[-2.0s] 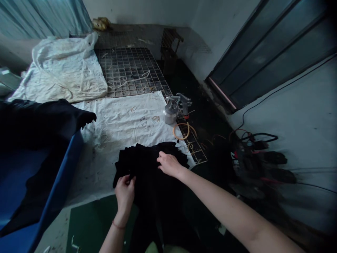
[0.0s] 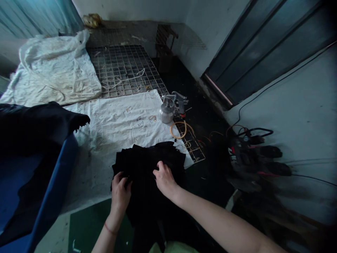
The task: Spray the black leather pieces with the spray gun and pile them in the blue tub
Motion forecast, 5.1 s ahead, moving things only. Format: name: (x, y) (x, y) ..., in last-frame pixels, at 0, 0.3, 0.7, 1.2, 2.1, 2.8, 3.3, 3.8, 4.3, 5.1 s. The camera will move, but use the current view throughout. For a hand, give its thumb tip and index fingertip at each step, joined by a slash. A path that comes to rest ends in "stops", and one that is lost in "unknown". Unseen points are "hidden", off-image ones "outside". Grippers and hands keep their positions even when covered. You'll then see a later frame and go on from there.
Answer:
metal spray gun with cup: (171, 108) (171, 108) (171, 108) (171, 108) (171, 108) (171, 108) (171, 108) (171, 108) (164, 108) (153, 108)
bunch of black leather pieces: (146, 190) (147, 191) (145, 192) (146, 156) (134, 135) stops
left hand: (129, 180)/(130, 180) (131, 182)/(131, 182) (132, 190)/(128, 193) (121, 139)/(119, 135) (115, 118)/(115, 118) (116, 120)/(116, 119) (114, 120)/(114, 120) (120, 122)/(125, 120) (130, 127)/(125, 121) (131, 129)/(127, 122)
right hand: (159, 176)/(156, 177) (157, 189)/(158, 186) (163, 193)/(163, 191) (153, 137)/(153, 133) (135, 121)/(136, 120) (135, 123)/(138, 119) (135, 123)/(137, 119) (135, 122)/(139, 115) unknown

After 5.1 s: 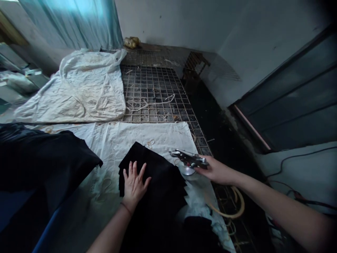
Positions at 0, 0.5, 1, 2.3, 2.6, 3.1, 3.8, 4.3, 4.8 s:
metal spray gun with cup: (188, 161) (166, 158) (165, 168) (165, 150) (168, 157) (166, 151) (169, 161) (164, 167) (198, 156)
right hand: (193, 169)/(189, 165) (166, 165)/(166, 165) (164, 168)/(163, 168) (166, 157)/(166, 157) (168, 165)/(167, 165) (165, 158)/(165, 159) (169, 167)/(168, 168) (165, 170)/(163, 170) (201, 159)/(199, 158)

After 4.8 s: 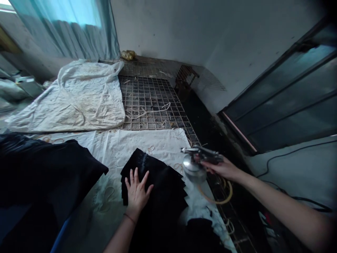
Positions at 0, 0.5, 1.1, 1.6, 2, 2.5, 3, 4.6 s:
metal spray gun with cup: (196, 160) (198, 153) (202, 153) (190, 148) (186, 144) (184, 143) (188, 143) (189, 142)
bunch of black leather pieces: (153, 190) (153, 190) (153, 187) (151, 186) (152, 186) (159, 190) (168, 198) hidden
left hand: (150, 183)/(147, 171) (145, 179)/(142, 170) (136, 169)/(132, 166) (135, 169)/(132, 167) (137, 169)/(133, 168) (144, 176)/(140, 172) (158, 187)/(159, 178) unknown
right hand: (200, 162)/(197, 161) (207, 153)/(202, 151) (217, 156)/(214, 152) (205, 149)/(201, 145) (202, 150)/(199, 145) (202, 144)/(201, 143) (211, 155)/(211, 149) outside

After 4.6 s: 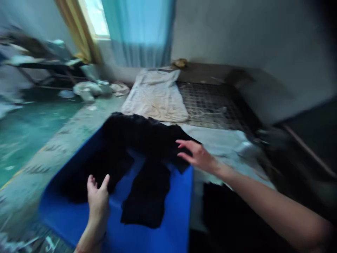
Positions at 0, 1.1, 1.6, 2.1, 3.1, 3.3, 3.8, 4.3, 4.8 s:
metal spray gun with cup: (246, 148) (246, 148) (261, 140) stops
bunch of black leather pieces: (232, 214) (232, 214) (232, 214) (232, 214) (240, 233) (241, 233) (242, 236) (236, 234) (238, 235)
left hand: (106, 174)/(93, 173) (245, 216)/(242, 216) unknown
right hand: (179, 153)/(175, 142) (291, 244)/(287, 242) (290, 141)/(286, 140) (278, 243)/(272, 234) (275, 236)/(278, 233) (271, 233)/(273, 230) (283, 244)/(281, 244) (273, 240)/(273, 239) (281, 251)/(282, 246)

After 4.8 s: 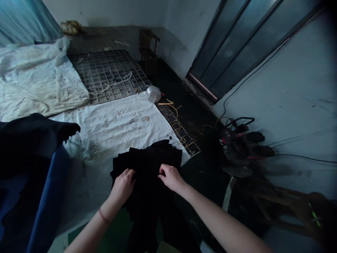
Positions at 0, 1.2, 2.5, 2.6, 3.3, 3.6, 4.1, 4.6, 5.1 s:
bunch of black leather pieces: (146, 183) (146, 176) (144, 183) (144, 183) (145, 183) (145, 178) (138, 147) (133, 139) (133, 139)
left hand: (133, 179)/(136, 175) (131, 165)/(122, 151) (123, 183)/(119, 191) (123, 179)/(119, 187) (123, 185)/(120, 189) (133, 192)/(137, 184) (110, 134)/(106, 129) (108, 129)/(106, 126) (108, 130)/(106, 132)
right hand: (161, 176)/(160, 173) (160, 161)/(159, 158) (150, 164)/(145, 154) (149, 162)/(145, 153) (151, 163)/(147, 156) (154, 163)/(147, 158) (143, 128)/(142, 126) (131, 124)/(135, 118) (130, 123)/(129, 117)

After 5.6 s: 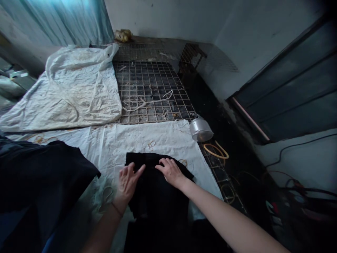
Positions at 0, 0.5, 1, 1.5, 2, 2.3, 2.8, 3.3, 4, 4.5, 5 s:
metal spray gun with cup: (201, 129) (201, 129) (201, 129) (200, 128) (208, 126) (216, 143) (176, 195) (164, 180) (162, 172) (158, 162) (156, 159)
left hand: (133, 174)/(141, 166) (147, 190)/(146, 176) (149, 194)/(147, 179) unknown
right hand: (162, 168)/(156, 168) (162, 171)/(154, 170) (162, 171)/(154, 165) (207, 123)/(209, 121) (214, 123)/(215, 122) (220, 143)/(218, 141) (182, 198)/(178, 190) (165, 184)/(168, 184) (162, 178)/(165, 178) (158, 164)/(162, 165) (157, 165)/(160, 165)

